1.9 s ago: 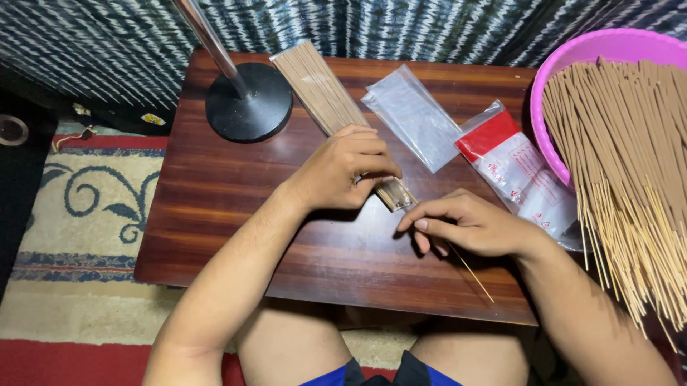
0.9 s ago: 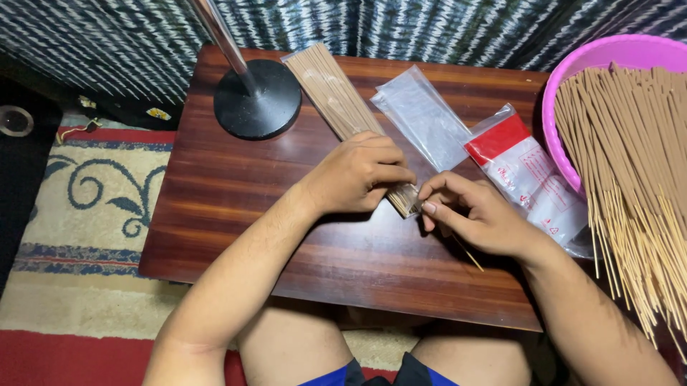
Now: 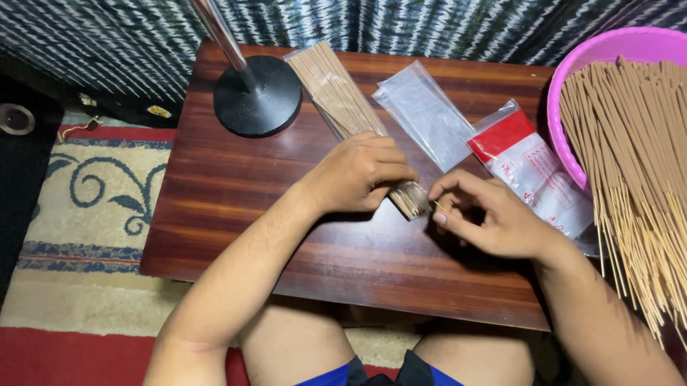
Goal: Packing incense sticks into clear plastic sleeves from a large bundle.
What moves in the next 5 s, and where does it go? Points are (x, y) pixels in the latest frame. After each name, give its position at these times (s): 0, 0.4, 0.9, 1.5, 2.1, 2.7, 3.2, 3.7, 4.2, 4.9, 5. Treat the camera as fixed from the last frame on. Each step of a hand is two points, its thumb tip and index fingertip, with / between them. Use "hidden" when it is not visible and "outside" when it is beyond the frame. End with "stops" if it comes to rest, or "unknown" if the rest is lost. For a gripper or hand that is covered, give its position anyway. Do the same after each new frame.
clear plastic sleeve of incense sticks: (357, 129) (358, 128) (361, 138) (369, 140) (388, 129) (415, 139) (471, 125) (394, 110) (403, 108) (412, 160) (414, 170)
left hand: (401, 177)/(411, 178) (396, 185)/(407, 182) (403, 191)/(416, 198) (411, 192)/(422, 199) (388, 140)/(395, 132) (398, 133)/(405, 132) (407, 120)/(413, 115) (388, 113)/(396, 112) (405, 126)/(397, 99) (428, 151)/(414, 126) (433, 159)/(421, 134)
right hand: (439, 215)/(433, 203) (458, 277)/(441, 252) (434, 227)/(440, 207) (437, 215)/(438, 209) (465, 188)/(466, 187) (511, 167)/(511, 167) (450, 203)/(486, 132) (413, 228)/(406, 178) (413, 222)/(418, 213) (421, 220)/(435, 227) (433, 192)/(438, 209)

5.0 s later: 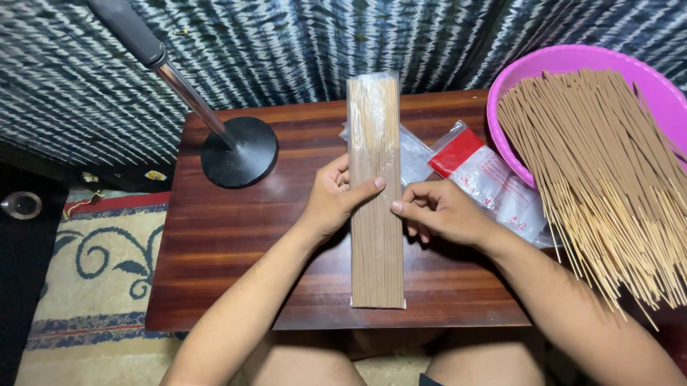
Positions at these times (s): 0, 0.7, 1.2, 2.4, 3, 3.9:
clear plastic sleeve of incense sticks: (376, 193) (374, 216) (371, 222) (375, 225) (359, 242) (360, 255)
single incense stick: hidden hidden hidden (627, 222) (528, 105) (421, 165)
left hand: (388, 180)/(377, 162) (397, 185)/(386, 170) (387, 188)/(385, 171) (388, 191)/(391, 179) (371, 174)/(377, 157) (371, 160)/(371, 153)
right hand: (396, 209)/(404, 223) (407, 226)/(413, 231) (563, 290)/(567, 292) (685, 332)/outside outside (468, 97)/(458, 100)

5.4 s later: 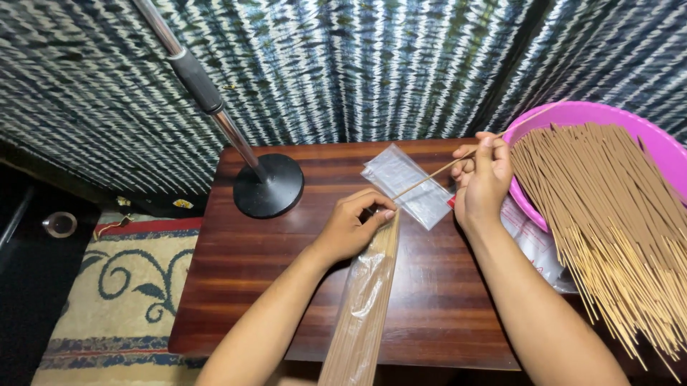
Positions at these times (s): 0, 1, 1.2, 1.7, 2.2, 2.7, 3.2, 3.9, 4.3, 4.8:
single incense stick: (478, 149) (430, 140) (423, 145) (443, 139) (475, 136) (458, 137) (418, 153) (414, 161) (405, 171) (401, 182)
left hand: (393, 213)/(395, 211) (382, 209)/(394, 199) (384, 211)/(395, 201) (385, 212)/(392, 200) (379, 208)/(382, 198) (384, 208)/(387, 208) (387, 209)/(391, 203) (388, 211)/(397, 204) (387, 209)/(395, 201) (392, 214)/(397, 204)
right hand: (493, 137)/(483, 135) (405, 170)/(400, 163) (400, 175)/(396, 171) (424, 160)/(421, 158) (444, 156)/(440, 155) (428, 161)/(422, 160) (395, 185)/(398, 168) (404, 174)/(404, 163) (401, 182)/(400, 165) (412, 173)/(417, 150)

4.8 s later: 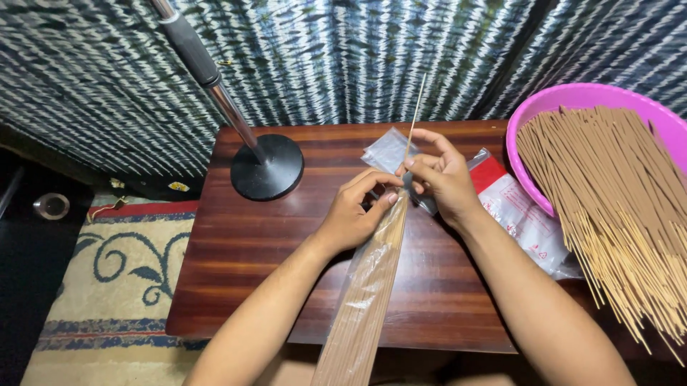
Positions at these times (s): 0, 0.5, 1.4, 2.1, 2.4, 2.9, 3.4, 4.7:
clear plastic sleeve of incense sticks: (364, 284) (365, 282) (365, 279) (361, 269) (361, 257) (398, 195) (337, 134) (376, 119)
single incense stick: (406, 161) (408, 176) hidden hidden hidden hidden hidden hidden
left hand: (397, 194)/(402, 183) (398, 195)/(403, 183) (389, 184)/(393, 174) (376, 165)/(377, 156) (362, 155)/(359, 144) (408, 202)/(411, 201) (369, 157)/(362, 151) (389, 183)/(375, 164)
right hand: (418, 151)/(423, 128) (421, 152)/(436, 120) (396, 169)/(390, 154) (384, 180)/(393, 142) (374, 201)/(372, 167) (428, 150)/(428, 141) (369, 211)/(374, 202) (391, 193)/(397, 182)

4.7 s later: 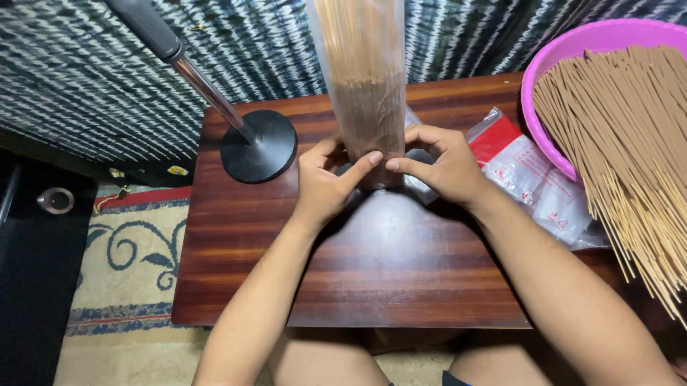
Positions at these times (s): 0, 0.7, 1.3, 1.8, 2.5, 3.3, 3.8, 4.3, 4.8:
clear plastic sleeve of incense sticks: (365, 86) (370, 92) (371, 97) (370, 98) (382, 95) (376, 166) (373, 169) (380, 174) (382, 174)
left hand: (384, 157)/(368, 137) (377, 159)/(365, 145) (374, 157)/(361, 139) (377, 159)/(364, 142) (389, 166)/(378, 158) (391, 157)/(382, 133) (385, 160)/(374, 140) stops
right hand: (387, 168)/(394, 155) (394, 170)/(397, 153) (400, 152)/(401, 149) (385, 168)/(390, 153) (385, 187)/(394, 172) (419, 151)/(426, 161) (494, 131)/(518, 132) (564, 122)/(619, 81) (636, 138)/(644, 100)

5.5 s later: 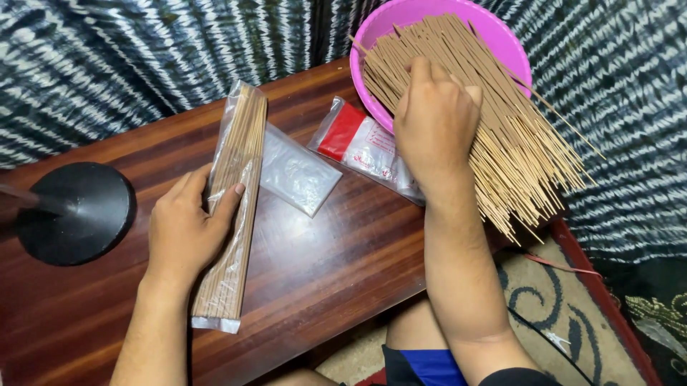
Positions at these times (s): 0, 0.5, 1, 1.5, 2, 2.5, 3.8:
clear plastic sleeve of incense sticks: (231, 206) (230, 209) (231, 223) (233, 232) stops
single incense stick: (421, 94) (350, 106) (332, 115) (321, 105) (328, 89) (301, 106) (291, 120)
left hand: (234, 188)/(216, 167) (238, 190)/(220, 170) (237, 214)/(226, 192) (230, 188)/(228, 183) (226, 187)/(225, 179) (243, 208)/(246, 178) (252, 210)/(245, 188)
right hand: (420, 86)/(412, 67) (343, 112)/(330, 93) (295, 119)/(281, 131) (283, 132)/(281, 141) (258, 162)/(249, 155) (276, 128)/(269, 141) (275, 129)/(274, 143)

